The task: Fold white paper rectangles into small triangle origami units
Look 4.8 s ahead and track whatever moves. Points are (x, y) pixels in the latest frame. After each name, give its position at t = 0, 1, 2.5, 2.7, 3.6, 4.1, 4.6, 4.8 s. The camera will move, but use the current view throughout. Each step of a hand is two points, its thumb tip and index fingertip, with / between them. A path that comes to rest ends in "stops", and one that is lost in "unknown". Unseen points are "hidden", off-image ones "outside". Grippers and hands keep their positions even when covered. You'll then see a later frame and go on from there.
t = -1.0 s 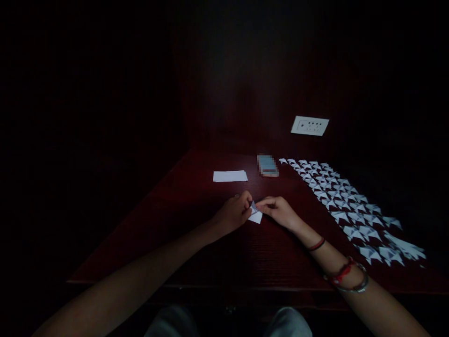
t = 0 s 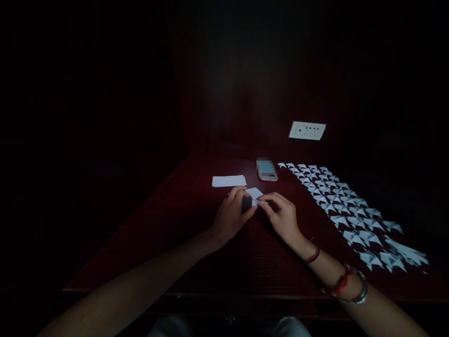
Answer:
folded white paper: (255, 196) (256, 206) (254, 213) stops
left hand: (254, 207)/(251, 199) (251, 206)/(256, 206) (253, 207)/(254, 210) stops
right hand: (263, 203)/(259, 202) (261, 203)/(257, 203) (258, 211)/(259, 215) (259, 211)/(257, 213) (259, 208)/(260, 213) (261, 204)/(259, 207) (259, 208)/(257, 207) (260, 208)/(258, 210)

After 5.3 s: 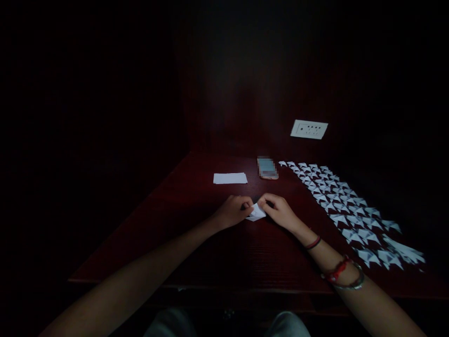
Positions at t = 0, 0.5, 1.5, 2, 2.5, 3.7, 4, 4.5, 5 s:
left hand: (252, 209)/(253, 213) (251, 205)/(252, 209) (249, 211)/(252, 193) (248, 213)/(254, 212) (244, 216)/(257, 212) (249, 221)/(260, 218) (250, 219)/(261, 215) (247, 216)/(259, 214) (240, 211)/(256, 213)
right hand: (261, 204)/(260, 210) (261, 209)/(259, 211) (258, 217)/(252, 207) (260, 216)/(256, 214) (263, 213)/(259, 213) (260, 207)/(262, 210) (260, 206)/(262, 209) (260, 205)/(261, 205) (263, 214)/(254, 214)

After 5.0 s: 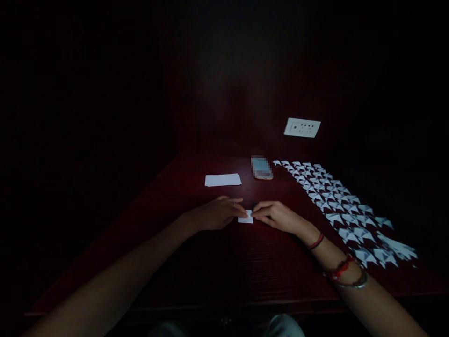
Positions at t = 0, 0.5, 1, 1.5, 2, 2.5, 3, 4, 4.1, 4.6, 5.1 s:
right hand: (259, 219)/(249, 219) (259, 216)/(251, 213) (257, 214)/(258, 215) (260, 218)/(260, 218) (259, 217)/(259, 218) (266, 222)/(254, 225) (267, 219)/(258, 220) (260, 215)/(261, 217) (260, 214)/(261, 216) (260, 212)/(259, 213) (266, 222)/(255, 222)

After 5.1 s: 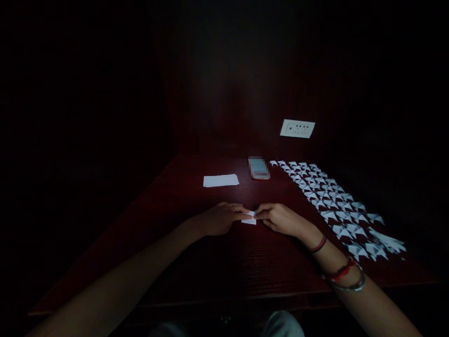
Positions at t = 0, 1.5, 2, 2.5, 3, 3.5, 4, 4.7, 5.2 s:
left hand: (229, 219)/(253, 218) (240, 223)/(254, 219) (240, 224)/(256, 220) (242, 225)/(256, 222) (244, 226)/(257, 221) (242, 225)/(256, 221) (234, 222)/(254, 219) stops
right hand: (263, 220)/(252, 221) (255, 213)/(256, 210) (256, 214)/(255, 211) (256, 214)/(257, 210) (257, 214)/(256, 211) (256, 211)/(257, 211) (258, 214)/(254, 209) (261, 218)/(254, 217) (263, 220)/(254, 216)

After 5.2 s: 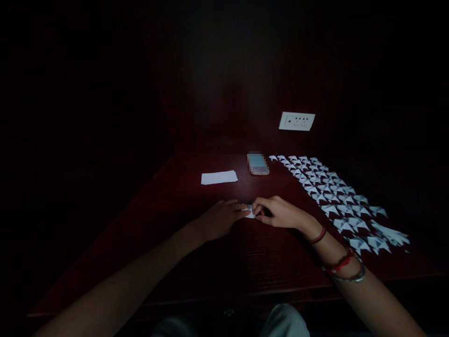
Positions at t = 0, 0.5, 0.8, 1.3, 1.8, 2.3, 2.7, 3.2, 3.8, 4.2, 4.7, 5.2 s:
left hand: (233, 218)/(252, 213) (235, 218)/(252, 213) (236, 218)/(253, 214) (230, 218)/(254, 217) (239, 222)/(256, 223) (229, 221)/(250, 219) (232, 218)/(250, 220) (230, 216)/(253, 213) (233, 213)/(254, 212) (235, 213)/(254, 214) (230, 211)/(253, 213) (228, 212)/(249, 211)
right hand: (262, 217)/(253, 212) (262, 215)/(251, 215) (265, 216)/(255, 219) (262, 214)/(253, 211) (260, 211)/(253, 212) (260, 214)/(253, 213) (258, 214)/(253, 215) (257, 205)/(255, 209) (255, 203)/(253, 207) (253, 204)/(253, 206) (260, 212)/(250, 213) (259, 214)/(248, 214)

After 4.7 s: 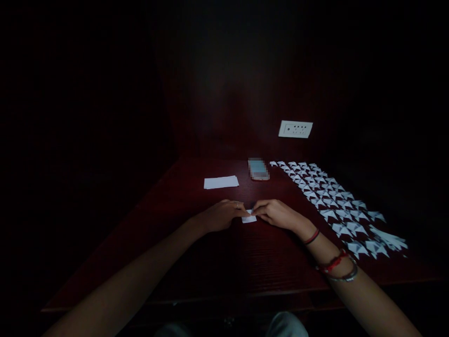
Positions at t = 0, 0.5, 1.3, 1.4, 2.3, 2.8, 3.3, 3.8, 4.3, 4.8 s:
left hand: (231, 215)/(253, 217) (229, 216)/(250, 215) (231, 214)/(251, 216) (232, 215)/(251, 216) (240, 222)/(255, 219) (239, 222)/(255, 218) (238, 221)/(254, 217) stops
right hand: (260, 216)/(250, 217) (259, 218)/(249, 218) (264, 211)/(252, 209) (262, 214)/(251, 212) (256, 211)/(254, 208) (255, 211)/(252, 207) (258, 214)/(254, 217) (262, 214)/(255, 218) (259, 215)/(252, 216) (263, 214)/(259, 217)

